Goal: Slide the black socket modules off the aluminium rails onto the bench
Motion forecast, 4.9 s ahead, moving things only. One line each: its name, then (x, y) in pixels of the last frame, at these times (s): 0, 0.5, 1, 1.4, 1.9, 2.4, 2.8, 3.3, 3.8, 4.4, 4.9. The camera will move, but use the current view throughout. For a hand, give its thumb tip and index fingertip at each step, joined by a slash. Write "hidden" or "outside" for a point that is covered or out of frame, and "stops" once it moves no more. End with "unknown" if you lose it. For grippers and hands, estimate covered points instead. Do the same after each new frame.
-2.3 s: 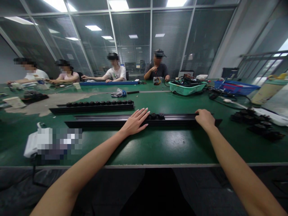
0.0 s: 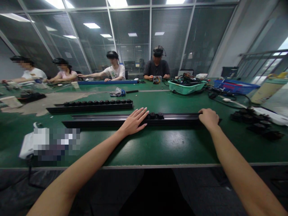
black socket module: (202, 113) (204, 112) (206, 112) (210, 112) (214, 113) (215, 113) (223, 115) (238, 117) hidden hidden hidden
right hand: (202, 114)/(199, 113) (205, 114)/(204, 111) (206, 114)/(205, 112) (209, 113)/(212, 110) (213, 113)/(215, 112) (214, 113)/(215, 112) (221, 115)/(223, 113) (235, 118)/(235, 116) (225, 109)/(223, 107) (157, 116)/(157, 115) (158, 116)/(160, 115)

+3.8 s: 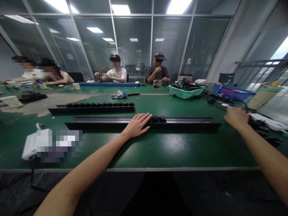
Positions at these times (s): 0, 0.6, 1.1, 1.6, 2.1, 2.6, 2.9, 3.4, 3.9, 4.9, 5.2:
black socket module: (162, 119) (163, 119) (164, 118) (167, 118) (172, 117) (178, 117) (181, 117) (185, 118) (190, 117) (207, 117) (216, 118)
left hand: (150, 127)/(152, 115) (149, 126)/(152, 116) (149, 125)/(148, 114) (148, 125)/(145, 112) (148, 124)/(140, 117) stops
right hand: (225, 113)/(223, 111) (160, 119)/(160, 118) (161, 119)/(162, 118) (164, 118)/(165, 118) (168, 118)/(170, 118) (174, 119)/(177, 118) (177, 119)/(179, 118) (180, 118)/(183, 117) (185, 118)/(188, 118) (201, 118)/(206, 118) (210, 118)/(215, 119)

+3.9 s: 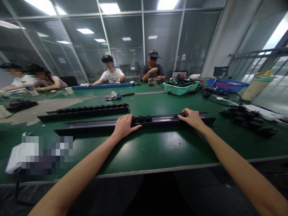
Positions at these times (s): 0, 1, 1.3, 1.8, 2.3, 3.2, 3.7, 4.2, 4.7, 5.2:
black socket module: (184, 115) (201, 113) (210, 113) hidden hidden hidden hidden hidden hidden hidden
black socket module: (148, 119) (148, 119) (148, 119) (148, 119) (148, 119) (151, 118) (161, 117) (166, 116) (173, 115) (179, 114)
right hand: (179, 116)/(182, 115) (195, 114)/(201, 114) (205, 113)/(210, 114) unknown

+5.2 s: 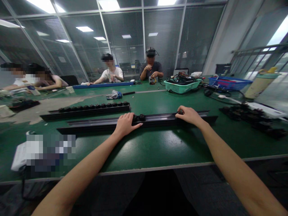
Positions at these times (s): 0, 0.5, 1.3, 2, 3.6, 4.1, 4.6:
black socket module: (180, 112) (184, 111) (187, 113) (199, 111) (234, 110) hidden hidden
right hand: (176, 115)/(178, 114) (180, 116)/(182, 114) (181, 114)/(187, 114) (193, 112)/(199, 113) (230, 114)/(236, 110) (228, 106)/(233, 104) (145, 120)/(146, 118)

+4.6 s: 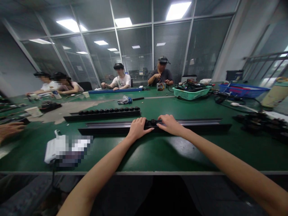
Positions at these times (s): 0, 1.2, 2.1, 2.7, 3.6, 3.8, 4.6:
black socket module: (154, 123) (164, 121) (180, 119) (185, 118) (188, 120) (189, 119) (200, 118)
right hand: (157, 124)/(158, 122) (161, 122)/(162, 119) (176, 121)/(178, 120) (181, 121)/(182, 120) (183, 120)/(188, 119) (184, 120)/(190, 120) (195, 120)/(200, 119)

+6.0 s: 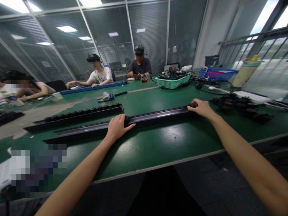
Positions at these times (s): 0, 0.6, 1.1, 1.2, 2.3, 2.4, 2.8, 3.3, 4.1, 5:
black socket module: (193, 105) (214, 104) (220, 102) hidden hidden hidden hidden hidden hidden hidden
black socket module: (126, 119) (126, 119) (126, 119) (126, 119) (130, 119) (132, 118) (139, 117) (154, 113) (179, 108) (210, 101)
left hand: (134, 124)/(127, 118) (135, 124)/(127, 118) (135, 125)/(127, 119) (135, 125)/(127, 119) (129, 126)/(121, 122) stops
right hand: (187, 107)/(192, 107) (210, 107)/(214, 106) (219, 101)/(219, 98) (219, 97)/(217, 92) (126, 121)/(129, 118) (128, 120)/(130, 118) (134, 119)/(137, 117) (149, 116)/(152, 114) (175, 111)/(175, 110) (206, 103)/(208, 102)

